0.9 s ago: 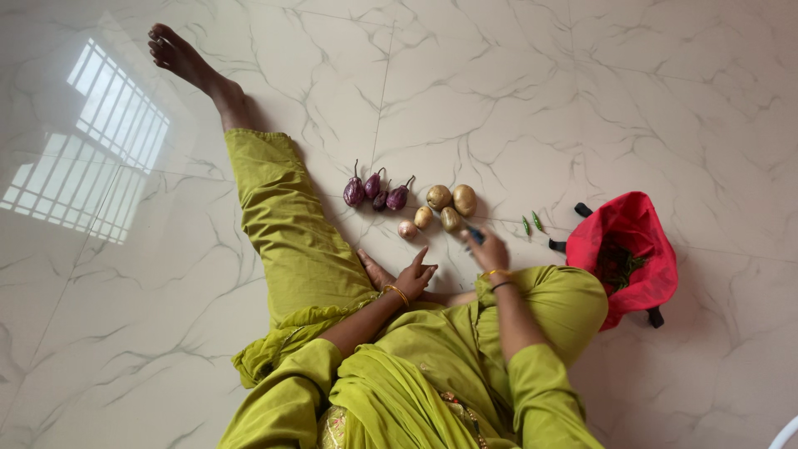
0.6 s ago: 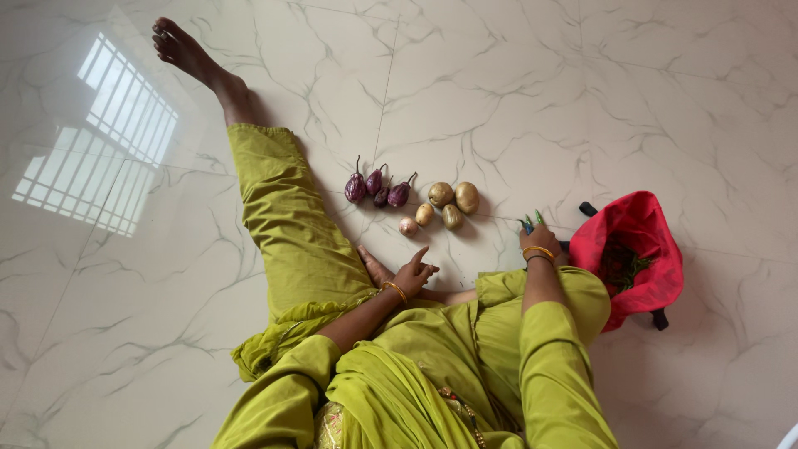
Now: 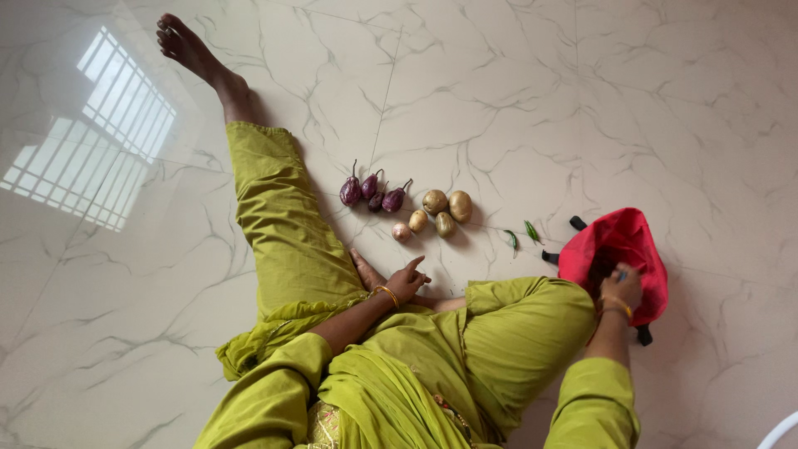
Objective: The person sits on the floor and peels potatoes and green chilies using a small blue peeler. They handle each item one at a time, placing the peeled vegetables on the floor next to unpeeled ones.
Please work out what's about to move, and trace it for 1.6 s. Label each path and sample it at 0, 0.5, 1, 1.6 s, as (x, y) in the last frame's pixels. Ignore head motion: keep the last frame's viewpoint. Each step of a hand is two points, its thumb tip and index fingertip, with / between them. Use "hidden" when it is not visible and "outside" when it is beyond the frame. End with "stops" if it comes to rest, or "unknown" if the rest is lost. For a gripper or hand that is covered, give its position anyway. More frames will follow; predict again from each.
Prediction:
small blue peeler: (617, 274) (613, 289) (474, 243) (435, 254)
green chili: hidden hidden (453, 244) (420, 257)
left hand: (425, 276)/(423, 254) (427, 277)/(425, 253) (419, 255)/(428, 253) (421, 256)/(425, 247)
right hand: (614, 264)/(621, 258) (604, 277)/(613, 269) (460, 238)/(464, 225) (429, 262)/(434, 238)

